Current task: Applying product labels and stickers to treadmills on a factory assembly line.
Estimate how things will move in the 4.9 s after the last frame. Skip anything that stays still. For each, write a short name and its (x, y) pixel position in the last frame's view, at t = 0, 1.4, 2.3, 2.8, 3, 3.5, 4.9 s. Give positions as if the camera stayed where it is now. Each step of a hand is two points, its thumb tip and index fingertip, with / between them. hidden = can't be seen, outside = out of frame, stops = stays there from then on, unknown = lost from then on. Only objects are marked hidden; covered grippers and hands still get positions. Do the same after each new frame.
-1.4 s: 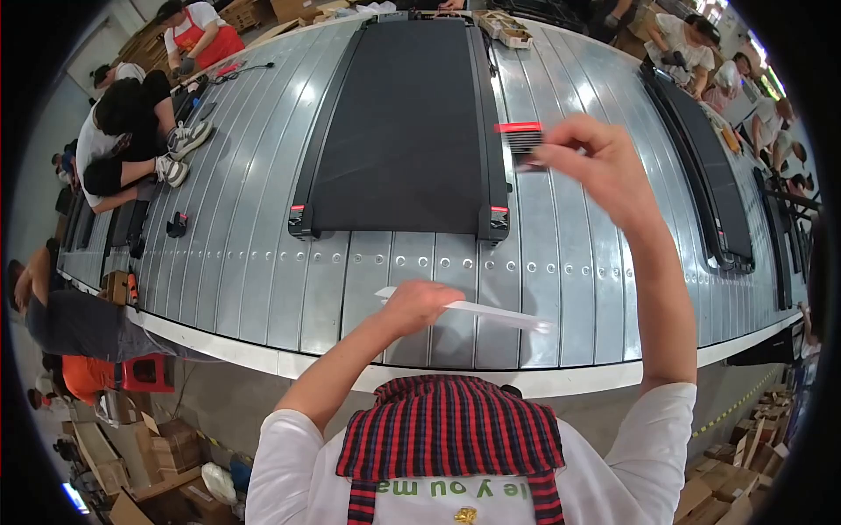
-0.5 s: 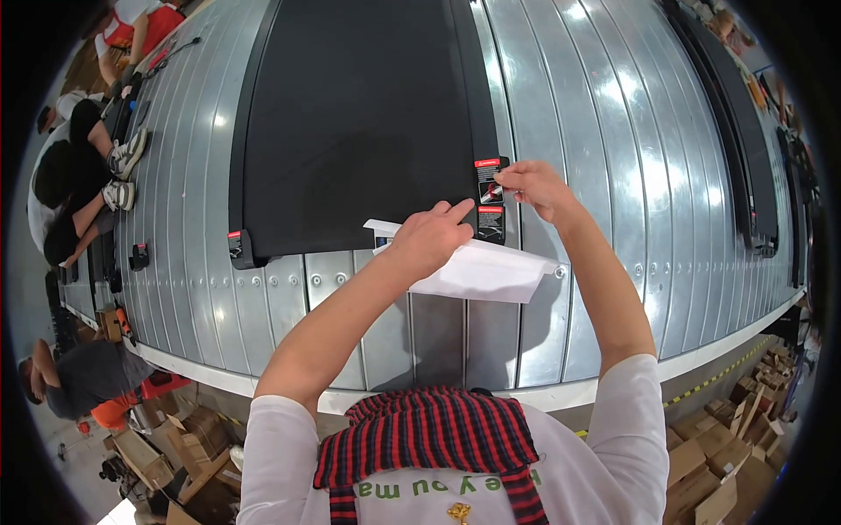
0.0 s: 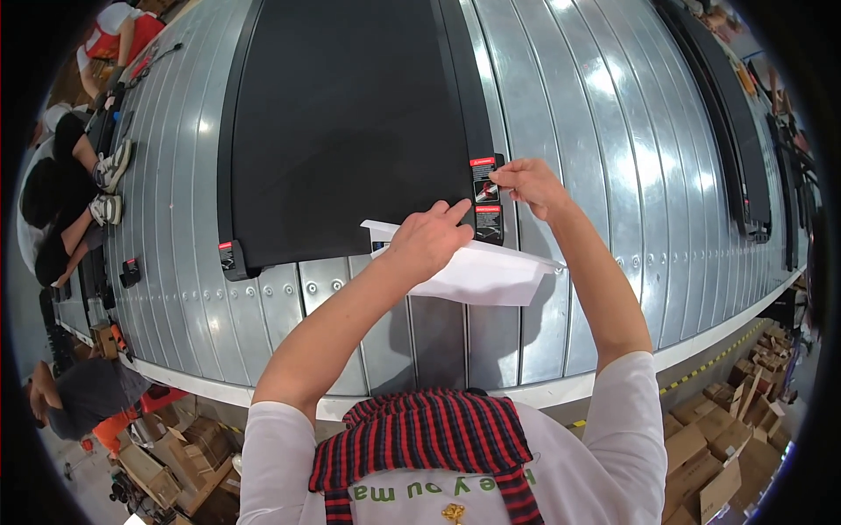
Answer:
white sheet with QR labels: (473, 272) (465, 273) (458, 270) (458, 272) (460, 270) (462, 265) (345, 368)
left hand: (450, 243)/(451, 242) (447, 239)/(449, 235) (451, 235)/(453, 233) (448, 234)/(456, 233) (451, 230)/(458, 229) (469, 245)/(470, 239) (292, 383)/(304, 374)
right hand: (492, 176)/(495, 181) (492, 177)/(497, 177) (493, 175)/(498, 177) (496, 177)/(500, 178) (494, 179)/(503, 176) (500, 166)/(515, 170) (498, 158)/(499, 173)

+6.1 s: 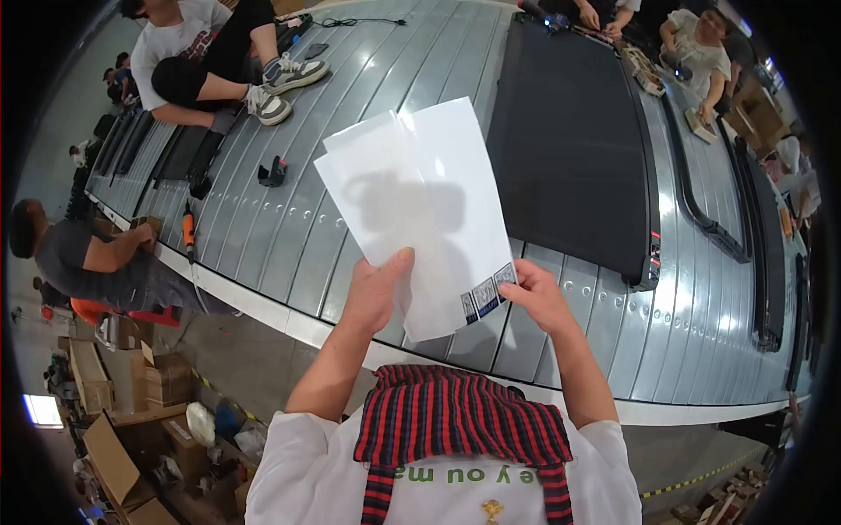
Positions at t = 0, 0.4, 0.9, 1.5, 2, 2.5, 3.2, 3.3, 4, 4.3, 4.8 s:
blue QR code sticker: (506, 280) (445, 229) hidden hidden hidden (493, 265) (429, 270) (430, 272) (583, 236) (545, 202) (522, 199)
white sheet with QR labels: (447, 210) (353, 182) (359, 222) (352, 210) (385, 280) (437, 204) (473, 215) (467, 216) (503, 264) (505, 313) (499, 274)
empty white backing strip: (368, 210) (324, 249) (301, 165) (304, 143) (327, 195) (407, 209) (452, 212) (454, 214) (498, 277) (499, 286) (440, 214)
left hand: (407, 250)/(409, 232) (346, 267)/(358, 246) (359, 254)/(378, 241) (335, 250)/(362, 227) (367, 274)/(379, 251) (403, 240)/(413, 239) (450, 245)/(454, 250) (451, 244)/(452, 249) (443, 281)/(444, 276) (465, 287)/(462, 291) (473, 241)/(476, 241)
right hand: (511, 275)/(504, 259) (431, 226)/(431, 221) (387, 269)/(392, 259) (379, 246)/(372, 240) (426, 264)/(420, 269) (513, 263)/(508, 259) (448, 266)/(444, 254) (449, 267)/(443, 255) (598, 241)/(598, 243) (558, 197)/(559, 204) (531, 194)/(533, 199)

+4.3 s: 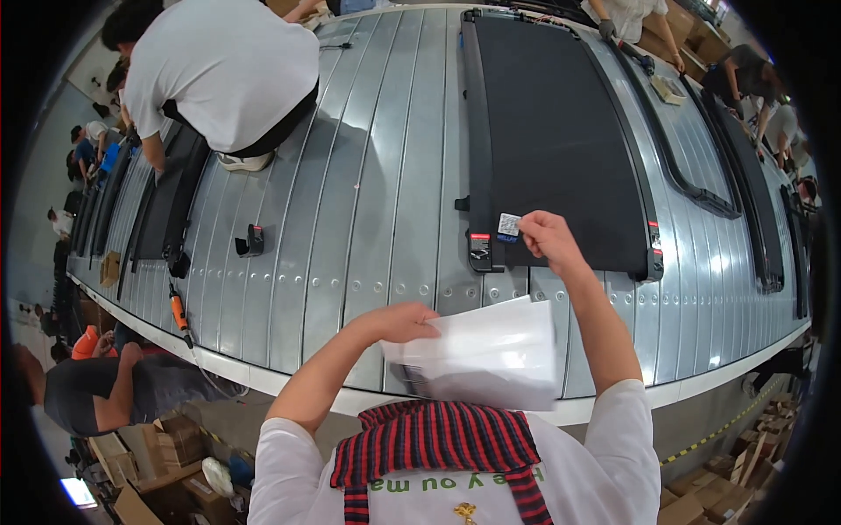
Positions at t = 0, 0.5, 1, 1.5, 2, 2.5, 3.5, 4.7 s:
blue QR code sticker: (509, 228) (485, 223) (484, 223) (485, 226) (486, 224) stops
white sheet with QR labels: (484, 354) (473, 310) (484, 293) (482, 294) (481, 292) (486, 292) (449, 327) (371, 349)
empty white backing strip: (473, 328) (403, 259) (414, 245) (412, 246) (413, 243) (422, 237) hidden hidden
black U-shaped handlebar frame: (703, 197) (703, 197) (703, 197) (703, 197) (703, 197) (703, 197) (703, 197) (582, 288)
left hand: (438, 337)/(437, 339) (441, 281)/(444, 280) (457, 268)/(458, 267) (453, 271)/(455, 267) (452, 269)/(455, 266) (463, 260)/(462, 259) (400, 312)/(404, 308) (315, 357)/(325, 348)
right hand: (522, 220)/(524, 227) (494, 216)/(497, 221) (495, 215)/(496, 219) (493, 220)/(494, 224) (494, 219)/(496, 223) (494, 220)/(495, 224) (474, 246)/(485, 222) (524, 294)/(522, 288)

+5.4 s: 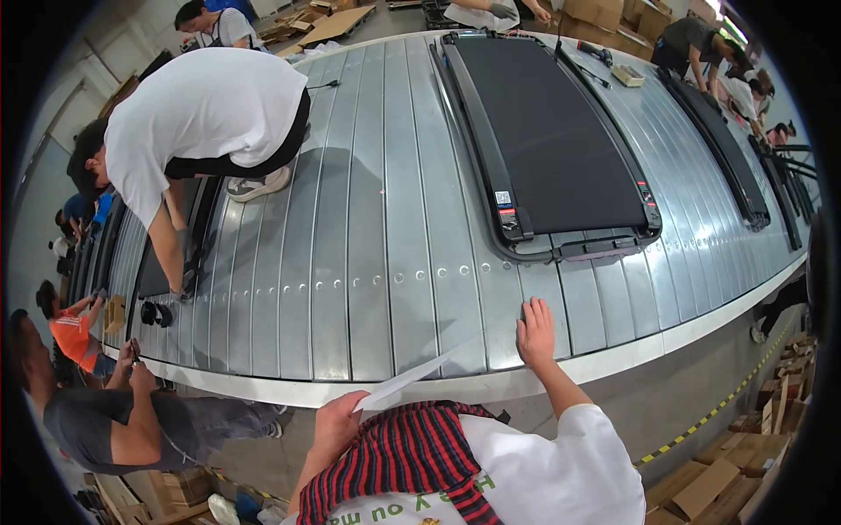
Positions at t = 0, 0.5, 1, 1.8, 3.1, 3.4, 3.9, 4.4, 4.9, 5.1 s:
white sheet with QR labels: (407, 378) (343, 396) (411, 433) (450, 481) (467, 524) outside outside outside outside outside
empty white backing strip: hidden (308, 432) (400, 485) outside outside outside outside stops
left hand: (363, 406)/(368, 396) (343, 447)/(340, 434) (424, 489)/(421, 478) outside outside outside outside outside outside outside
right hand: (521, 323)/(528, 304) (527, 307)/(532, 290) (469, 401)/(455, 399) (459, 467)/(455, 464) (493, 521)/(494, 513) outside outside outside outside outside

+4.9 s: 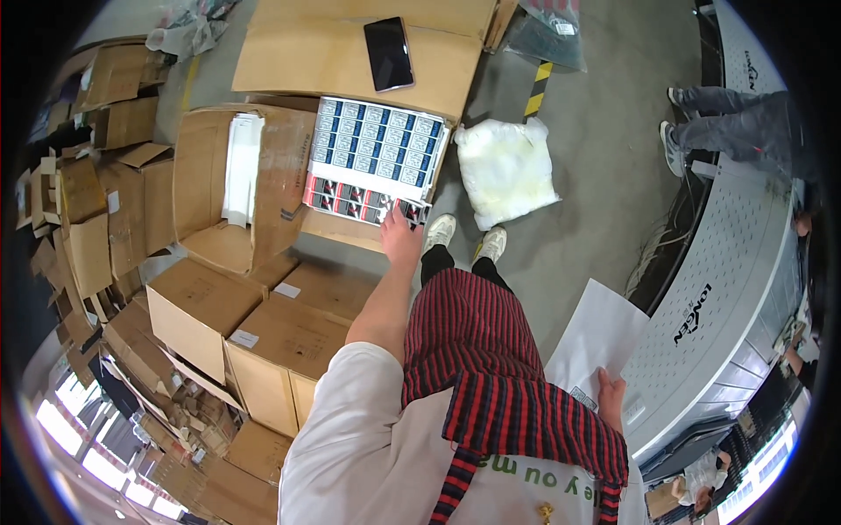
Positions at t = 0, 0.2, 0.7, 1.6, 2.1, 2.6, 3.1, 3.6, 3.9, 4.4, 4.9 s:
white sheet with QR labels: (595, 341) (589, 337) (576, 338) (563, 372) (564, 359) (560, 366) (578, 360) (601, 414) (607, 450) (643, 475) (676, 463)
strip of red and black warning stickers: (365, 205) (364, 208) (348, 203) (444, 234) (427, 266) (389, 244) (574, 363) (651, 513) outside (644, 501) (672, 484)
left hand: (417, 224)/(394, 208) (397, 222)/(391, 228) (386, 215)/(378, 225) (447, 234)/(443, 232) (405, 255)/(404, 251) (340, 230)/(340, 226) (540, 340)/(546, 335) (669, 471)/(673, 478) (646, 513)/(646, 519) (618, 483)/(628, 489) (681, 460)/(684, 453)
right hand: (603, 372)/(602, 374) (594, 367)/(592, 367) (580, 370)/(579, 369) (554, 408)/(553, 410) (557, 399)/(558, 397) (553, 404)/(551, 404) (579, 385)/(575, 377) (596, 432)/(592, 420) (599, 463)/(596, 452) (629, 484)/(631, 476) (656, 476)/(658, 469)

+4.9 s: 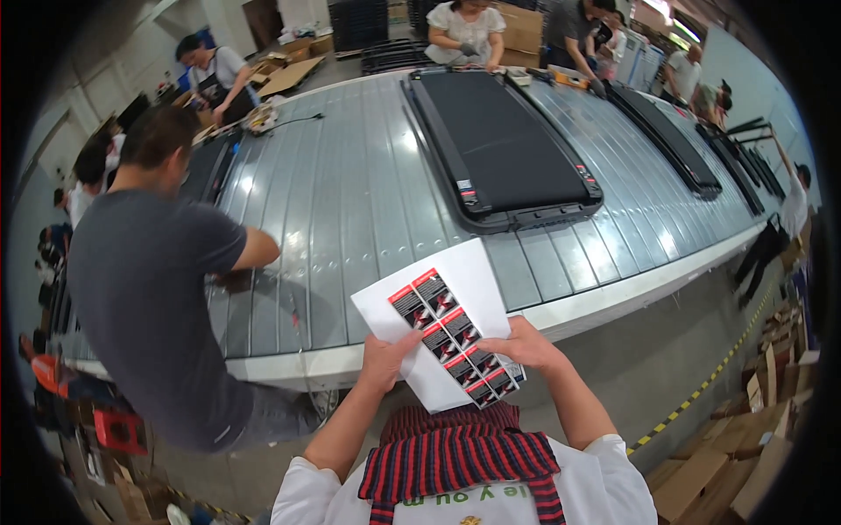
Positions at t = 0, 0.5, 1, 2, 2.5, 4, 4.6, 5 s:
white sheet with QR labels: (434, 322) (449, 259) (394, 235) (403, 239) (414, 240) (411, 246) (403, 223) (402, 227)
strip of red and black warning stickers: (453, 337) (468, 275) (414, 247) (428, 232) (437, 226) (418, 232) (408, 214) (406, 216)
left hand: (418, 333)/(412, 316) (424, 248)/(417, 247) (377, 230)/(374, 228) (386, 225)/(389, 224) (398, 228)/(400, 227) (401, 225)/(401, 226) (401, 232)/(400, 228) (401, 234)/(400, 230)
right hand: (481, 345)/(474, 337) (492, 284)/(482, 275) (461, 222)/(461, 209) (423, 216)/(420, 217) (431, 214)/(429, 216) (419, 223)/(414, 223) (414, 229)/(412, 223) (414, 231)/(412, 225)

